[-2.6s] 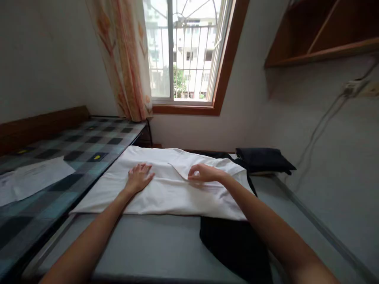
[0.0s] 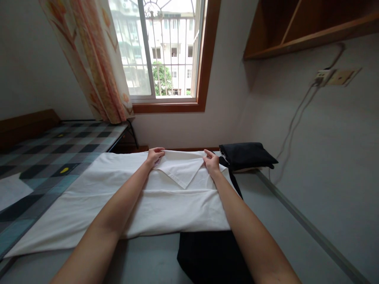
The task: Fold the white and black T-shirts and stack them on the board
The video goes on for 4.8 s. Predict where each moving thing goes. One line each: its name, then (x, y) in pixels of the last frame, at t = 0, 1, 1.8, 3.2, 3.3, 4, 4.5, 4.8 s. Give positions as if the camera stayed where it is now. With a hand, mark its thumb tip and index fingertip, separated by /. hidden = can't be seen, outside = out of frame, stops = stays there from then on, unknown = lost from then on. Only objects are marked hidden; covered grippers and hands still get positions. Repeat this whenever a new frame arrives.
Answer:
left hand: (167, 152)/(165, 150) (167, 152)/(164, 151) (159, 171)/(163, 171) (166, 174)/(169, 168) (166, 173)/(169, 168) (167, 149)/(163, 153) (155, 153)/(156, 151) (130, 156)/(132, 155)
right hand: (203, 156)/(203, 149) (201, 151)/(201, 149) (189, 181)/(184, 174) unknown

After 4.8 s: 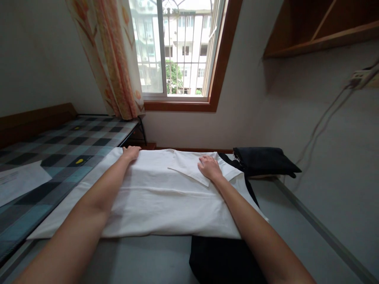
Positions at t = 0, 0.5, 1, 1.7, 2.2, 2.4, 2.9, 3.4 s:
white T-shirt: (165, 192) (166, 192) (163, 190) (162, 189) (163, 189) (163, 189) (161, 196) (159, 198)
left hand: (141, 152)/(143, 151) (124, 152)/(124, 151) (105, 150)/(105, 148) (93, 146)/(96, 144) (95, 147)/(96, 145) (90, 149)/(91, 145) (68, 190)/(72, 188) (61, 192)/(64, 189)
right hand: (199, 163)/(199, 160) (199, 163)/(199, 159) (199, 163)/(199, 159) (201, 159)/(201, 156) (210, 152)/(209, 153) (213, 148)/(212, 148) (230, 183)/(225, 181) (237, 183)/(232, 180)

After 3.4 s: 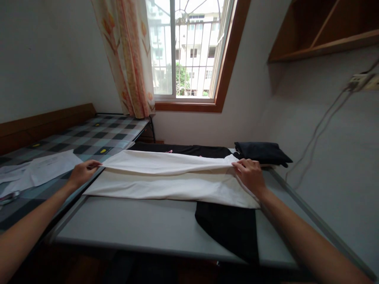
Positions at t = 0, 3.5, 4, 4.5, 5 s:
left hand: (100, 168)/(101, 166) (102, 172)/(99, 175) (164, 175)/(164, 172) (178, 178)/(180, 179) (176, 178)/(178, 179)
right hand: (235, 168)/(232, 166) (234, 176)/(232, 173) (234, 178)/(233, 178) (231, 159)/(229, 154) (235, 169)/(237, 165)

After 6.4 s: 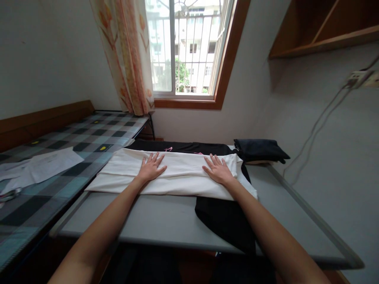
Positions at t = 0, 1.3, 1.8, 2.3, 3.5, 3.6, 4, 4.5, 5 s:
white T-shirt: (174, 174) (170, 174) (171, 174) (177, 174) (185, 174) stops
right hand: (203, 167)/(206, 157) (217, 166)/(220, 158) stops

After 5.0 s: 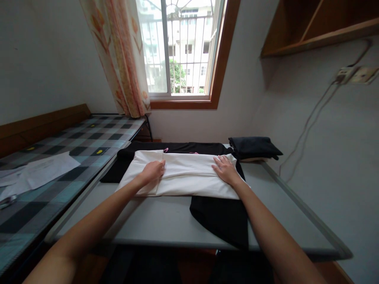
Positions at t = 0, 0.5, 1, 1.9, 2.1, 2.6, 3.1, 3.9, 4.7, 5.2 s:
white T-shirt: (181, 174) (181, 174) (180, 174) (182, 174) (181, 174) (179, 174) (166, 172) (163, 173) stops
left hand: (162, 170)/(164, 168) (167, 166)/(166, 166) (169, 167)/(170, 162) (168, 169)/(169, 164) (168, 169)/(169, 164) (170, 168)/(171, 164) (185, 179)/(185, 164) (182, 191)/(181, 190) (186, 191)/(191, 176) (168, 165)/(170, 163)
right hand: (213, 165)/(214, 158) (213, 163)/(213, 156) (225, 155)/(221, 155) (231, 170)/(235, 173) (232, 169)/(235, 165) (219, 165)/(211, 162) (193, 151)/(190, 150) (184, 142)/(186, 143) (184, 149)/(182, 146) (195, 161)/(196, 157)

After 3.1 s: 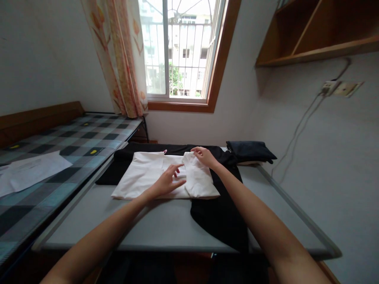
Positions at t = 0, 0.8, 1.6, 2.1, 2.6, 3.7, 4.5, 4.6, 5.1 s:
white T-shirt: (166, 174) (163, 175) (162, 175) (163, 177) (165, 176) (182, 166) stops
left hand: (186, 182)/(186, 167) (183, 194)/(182, 192) (187, 194)/(191, 178) (168, 167)/(170, 165) (136, 156)/(135, 161) (183, 162)/(178, 157) (185, 163)/(184, 163) (186, 163)/(185, 160) (191, 185)/(199, 179)
right hand: (193, 153)/(189, 153) (184, 144)/(185, 145) (184, 151)/(182, 149) (195, 163)/(195, 160) (192, 163)/(196, 162) (198, 161)/(200, 156) (196, 163)/(199, 157) (198, 161)/(199, 156) (212, 157)/(213, 155)

